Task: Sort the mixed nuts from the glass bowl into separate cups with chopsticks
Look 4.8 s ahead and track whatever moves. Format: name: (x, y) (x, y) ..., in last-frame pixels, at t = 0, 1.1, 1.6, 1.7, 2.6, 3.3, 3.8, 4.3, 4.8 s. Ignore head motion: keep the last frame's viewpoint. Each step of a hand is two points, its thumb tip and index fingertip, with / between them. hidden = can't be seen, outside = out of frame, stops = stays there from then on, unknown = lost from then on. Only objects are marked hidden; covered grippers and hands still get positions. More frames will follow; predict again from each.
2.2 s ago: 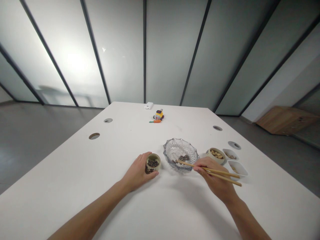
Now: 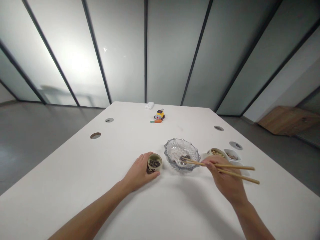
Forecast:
pair of wooden chopsticks: (219, 168) (213, 169) (229, 172) (228, 172) (214, 168) (205, 167) (206, 164) (204, 165) (209, 172)
right hand: (204, 160)/(202, 165) (200, 163)/(200, 169) (212, 161)/(207, 164) (213, 161)/(208, 162) (198, 162)/(198, 165) (193, 163)/(192, 167) (194, 159)/(193, 163) (192, 161)/(192, 164) (200, 164)/(196, 167)

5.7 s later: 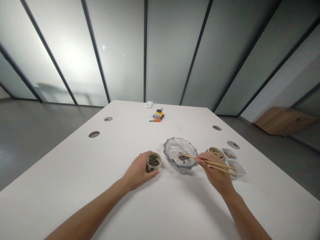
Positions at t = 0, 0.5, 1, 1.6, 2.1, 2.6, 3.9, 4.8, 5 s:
pair of wooden chopsticks: (209, 163) (209, 163) (205, 169) (209, 163) (207, 162) (214, 167) (210, 165) stops

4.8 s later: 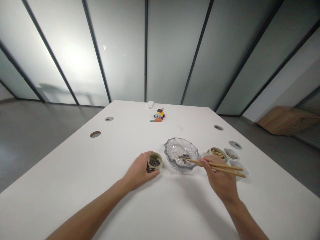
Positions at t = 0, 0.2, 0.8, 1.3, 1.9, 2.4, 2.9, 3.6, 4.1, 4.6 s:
pair of wooden chopsticks: (214, 166) (214, 166) (214, 166) (213, 167) (213, 167) (211, 166) (221, 170) (212, 165) (210, 165) (208, 176)
right hand: (201, 159)/(200, 164) (201, 159)/(200, 164) (200, 159)/(199, 163) (197, 161)/(199, 166) (199, 161)/(199, 165) (198, 159)/(197, 163) (205, 160)/(202, 162) (198, 159)/(198, 163) (197, 159)/(197, 162) (195, 167)/(192, 170)

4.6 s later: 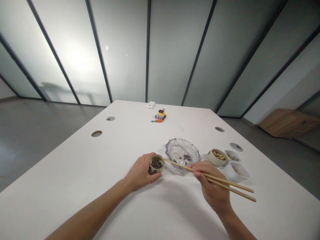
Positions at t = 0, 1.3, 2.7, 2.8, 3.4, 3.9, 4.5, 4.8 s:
pair of wooden chopsticks: (209, 177) (211, 175) (214, 166) (218, 166) (222, 172) (213, 166) (216, 165) (217, 166)
right hand: (196, 168)/(194, 171) (199, 166)/(196, 170) (202, 159)/(201, 162) (204, 159)/(202, 162) (205, 162)/(202, 164) (201, 160)/(201, 163) (201, 159)/(203, 163) (203, 159)/(203, 162)

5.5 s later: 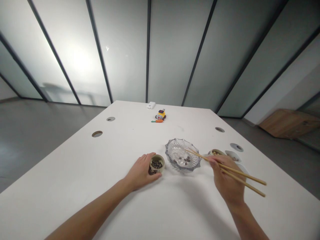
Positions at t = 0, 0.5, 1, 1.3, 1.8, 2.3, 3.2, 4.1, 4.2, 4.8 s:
pair of wooden chopsticks: (225, 169) (214, 166) (213, 166) (213, 166) (213, 165) (212, 165) (213, 166) (224, 174) (219, 168) (214, 167)
right hand: (209, 159)/(206, 160) (202, 160)/(201, 163) (201, 161)/(201, 163) (201, 160)/(201, 163) (202, 159)/(200, 161) (199, 159)/(199, 162) (199, 160)/(201, 164) (206, 162)/(202, 165) (205, 161)/(204, 166) (200, 161)/(201, 166)

